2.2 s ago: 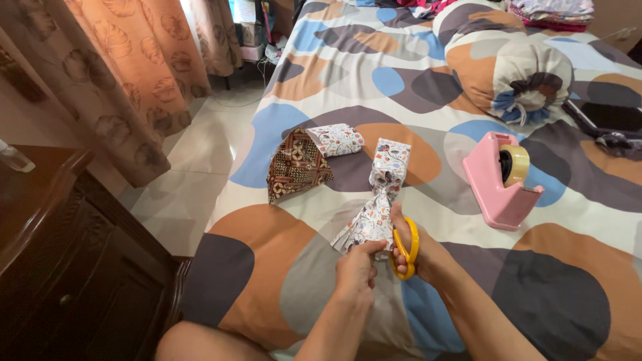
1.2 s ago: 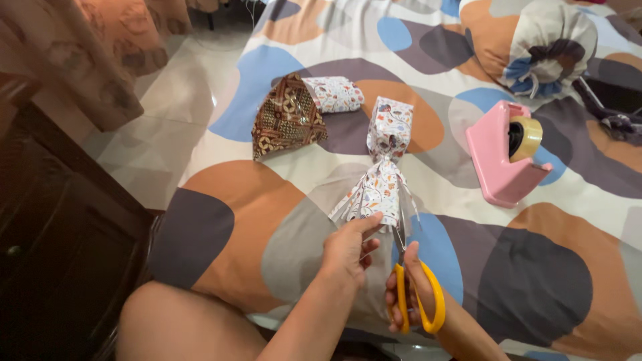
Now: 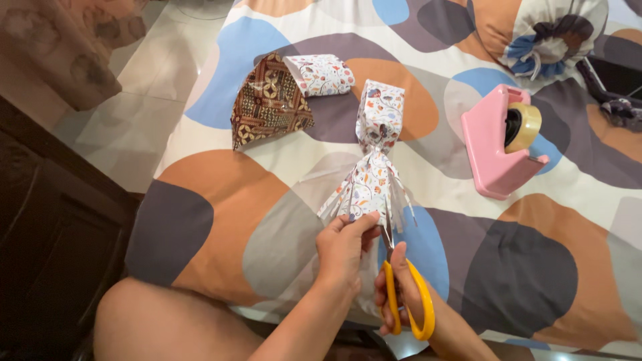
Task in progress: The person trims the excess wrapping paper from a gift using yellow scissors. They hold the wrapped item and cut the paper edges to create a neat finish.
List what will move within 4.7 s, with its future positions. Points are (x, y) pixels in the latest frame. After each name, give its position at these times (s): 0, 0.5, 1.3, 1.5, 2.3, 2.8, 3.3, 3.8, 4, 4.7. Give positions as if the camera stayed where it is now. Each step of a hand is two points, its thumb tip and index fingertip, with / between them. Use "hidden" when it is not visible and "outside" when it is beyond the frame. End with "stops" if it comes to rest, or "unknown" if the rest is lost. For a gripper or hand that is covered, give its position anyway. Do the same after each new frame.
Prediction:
yellow-handled scissors: (400, 277) (398, 271) (401, 270) (399, 269) (399, 269) (401, 267) (403, 264) (405, 257) (405, 249) (405, 231)
right hand: (402, 243)/(379, 284) (399, 244)/(379, 281) (405, 242)/(380, 279) (404, 242)/(379, 278) (406, 243)/(378, 276) (407, 240)/(388, 282) (410, 235)/(388, 275) (413, 227)/(392, 270) (415, 217)/(391, 263) (411, 199)/(393, 248)

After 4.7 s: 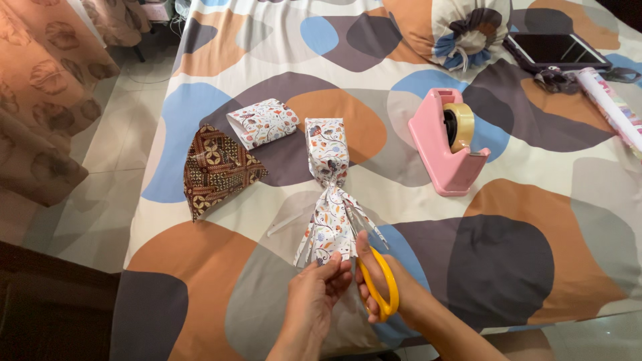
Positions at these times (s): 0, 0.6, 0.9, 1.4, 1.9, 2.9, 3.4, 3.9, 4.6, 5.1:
yellow-handled scissors: (368, 265) (364, 253) (365, 251) (361, 244) (363, 244) (376, 311) (375, 303) (374, 300) (371, 260) (375, 263)
white floral-wrapped gift with fringed tail: (331, 191) (329, 189) (328, 188) (328, 188) (328, 188) (331, 188) (331, 190) (331, 192) (331, 169) (332, 171)
left hand: (335, 256)/(338, 258) (332, 255)/(334, 256) (330, 253)/(333, 254) (328, 251)/(331, 253) (328, 251)/(331, 253) (339, 251)/(334, 251) (340, 253)/(335, 254) (344, 251)/(339, 251) (343, 213)/(341, 213) (346, 212)/(341, 213)
right hand: (364, 232)/(363, 283) (359, 221)/(359, 272) (361, 217)/(358, 265) (353, 209)/(355, 262) (351, 208)/(359, 259) (366, 286)/(363, 325) (367, 277)/(364, 319) (368, 273)/(367, 317) (363, 232)/(363, 273) (365, 234)/(369, 272)

